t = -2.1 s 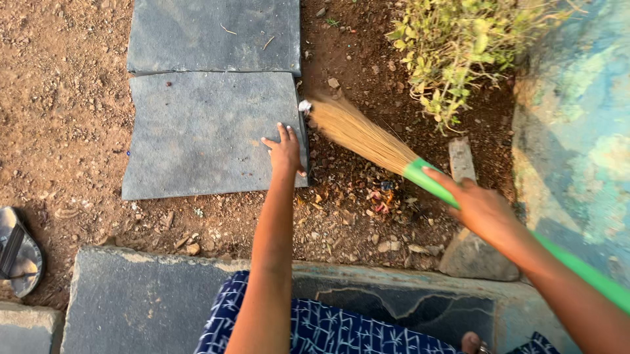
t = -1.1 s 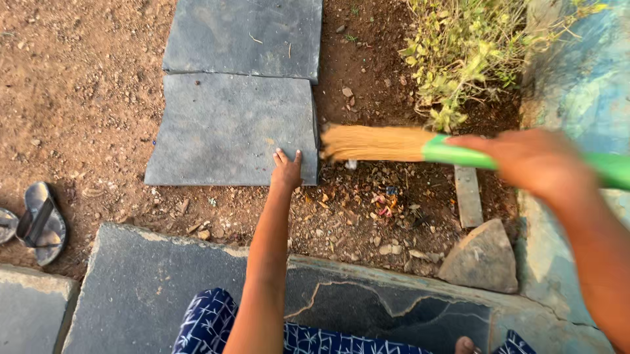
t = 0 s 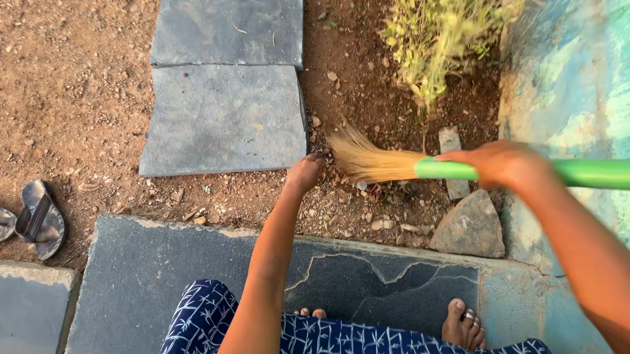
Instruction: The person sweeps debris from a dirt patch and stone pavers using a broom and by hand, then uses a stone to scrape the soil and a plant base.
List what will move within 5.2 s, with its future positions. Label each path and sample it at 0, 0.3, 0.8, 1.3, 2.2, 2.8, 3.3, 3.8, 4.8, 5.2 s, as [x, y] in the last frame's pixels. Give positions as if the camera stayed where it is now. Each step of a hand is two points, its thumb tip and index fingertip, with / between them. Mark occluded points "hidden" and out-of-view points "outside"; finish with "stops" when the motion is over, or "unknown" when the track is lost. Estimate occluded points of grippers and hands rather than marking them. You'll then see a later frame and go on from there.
grass broom with green handle: [435, 168] [461, 121] [454, 142] [446, 161] [432, 188] stops
small heap of dry leaves and litter: [382, 189] [378, 181] [378, 181] [378, 181] [380, 180] [346, 187] hidden hidden [315, 181] [308, 188]
crumpled white scrap: [361, 185] [360, 183] [360, 183] [360, 183] [350, 174] [342, 168] [319, 165] stops
left hand: [314, 171]/[320, 165] [322, 179]/[324, 159] [332, 172]/[323, 145] [327, 175]/[329, 175] [372, 171]/[373, 150] [333, 175]/[340, 164] [363, 204]/[372, 194] [346, 183]/[345, 170] [331, 199]/[331, 198] [343, 213]/[353, 196]
right hand: [482, 178]/[442, 161] [509, 153]/[475, 113] [475, 173]/[461, 133] [455, 192]/[456, 153] [387, 176]/[406, 166] [360, 197]/[356, 178] [379, 175]/[381, 150] [363, 217]/[352, 197] [382, 189]/[379, 184] [374, 189]/[369, 184]

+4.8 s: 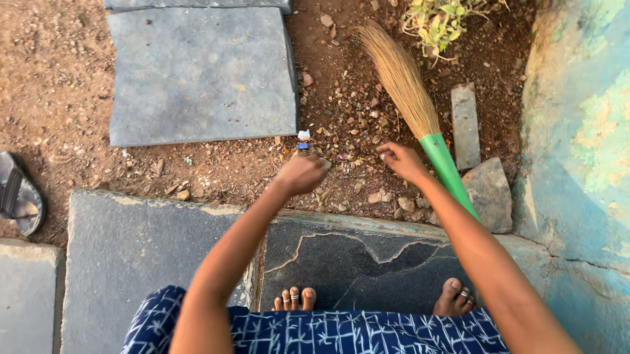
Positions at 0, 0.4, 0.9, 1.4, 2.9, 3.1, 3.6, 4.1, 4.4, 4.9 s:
small heap of dry leaves and litter: [303, 150] [296, 158] [288, 143] [278, 159] [254, 155] [263, 149] [280, 163] [223, 160] stops
left hand: [321, 172]/[321, 169] [335, 186]/[347, 166] [301, 158]/[295, 160] [325, 169]/[322, 169] [243, 150]/[244, 143] [262, 148]/[258, 144] [268, 165]/[278, 151] [310, 168]/[327, 154] [289, 163]/[287, 162] [319, 161]/[302, 110]
right hand: [381, 158]/[377, 151] [370, 158]/[366, 152] [337, 150]/[333, 148] [343, 146]/[345, 145] [368, 155]/[363, 149] [369, 158]/[362, 150] [367, 157]/[361, 151] [391, 158]/[389, 143] [396, 148]/[394, 141] [422, 128]/[413, 117]

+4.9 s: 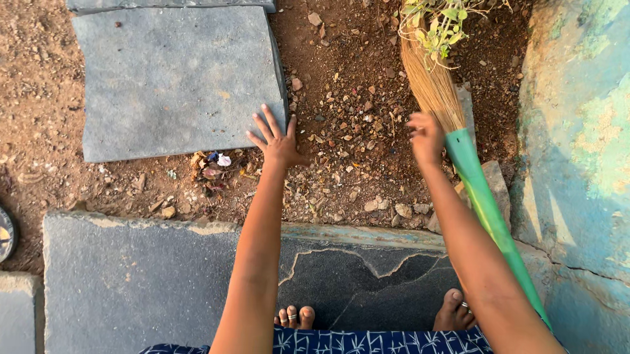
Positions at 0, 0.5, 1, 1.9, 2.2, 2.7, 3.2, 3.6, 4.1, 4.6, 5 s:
right hand: [418, 130]/[409, 119] [407, 102]/[413, 97] [375, 135]/[383, 119] [377, 137]/[380, 123] [409, 115]/[407, 112] [379, 140]/[386, 128] [421, 124]/[420, 121] [409, 144]/[410, 134] [380, 133]/[381, 134] [371, 125]/[366, 126] [344, 133]/[340, 133]

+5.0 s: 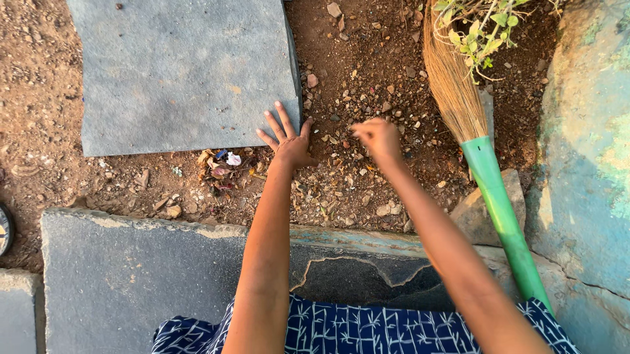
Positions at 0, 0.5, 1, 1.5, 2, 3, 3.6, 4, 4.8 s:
grass broom with green handle: [481, 157] [481, 157] [481, 157] [481, 157] [471, 158] [548, 106] [344, 238] [406, 250] [358, 253]
left hand: [319, 169]/[310, 120] [319, 168]/[311, 119] [329, 144]/[304, 105] [251, 129]/[247, 118] [343, 168]/[341, 151] outside [256, 156]/[214, 139] [426, 186]/[408, 182] [359, 184]/[340, 172]
right hand: [359, 131]/[355, 130] [329, 139]/[330, 138] [359, 117]/[361, 114] [329, 161]/[315, 159] [454, 183]/[493, 143] [470, 118]/[445, 100] [472, 154]/[462, 148] [476, 138]/[470, 130] [462, 126]/[458, 120]

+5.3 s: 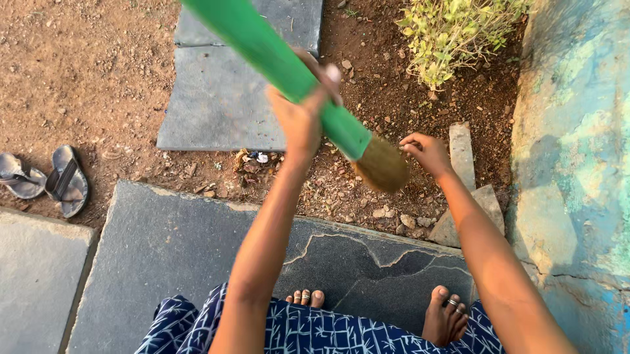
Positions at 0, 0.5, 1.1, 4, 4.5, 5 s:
grass broom with green handle: [340, 128] [241, 114] [165, 121] hidden [174, 27] [52, 80]
small heap of dry leaves and litter: [248, 163] [248, 163] [209, 167] hidden [144, 161] [144, 161]
left hand: [333, 78]/[317, 65] [210, 40]/[183, 30] [127, 43]/[113, 48] unknown
right hand: [404, 147]/[401, 145] [382, 149]/[380, 146] [371, 147]/[367, 144] [334, 157]/[331, 153] [317, 146]/[314, 142] [337, 138]/[334, 131]

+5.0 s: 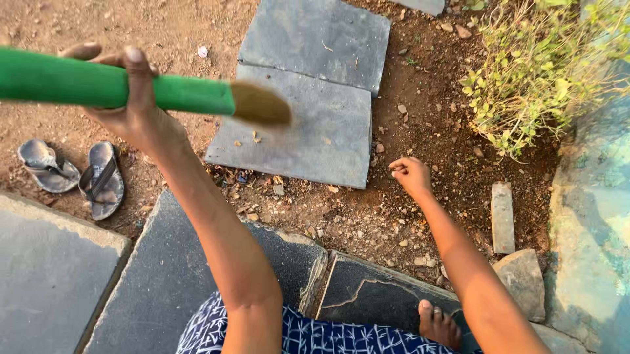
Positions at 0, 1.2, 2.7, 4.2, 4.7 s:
grass broom with green handle: [199, 95] [249, 157] [232, 91] [348, 81] [333, 58]
left hand: [143, 54]/[100, 48] [210, 174]/[188, 163] [242, 96]/[233, 94] [306, 150]/[294, 145] [292, 156]/[275, 151]
right hand: [393, 174]/[391, 167] [367, 160]/[363, 155] [380, 153]/[377, 149] [371, 146]/[363, 147] [376, 145]/[370, 146]

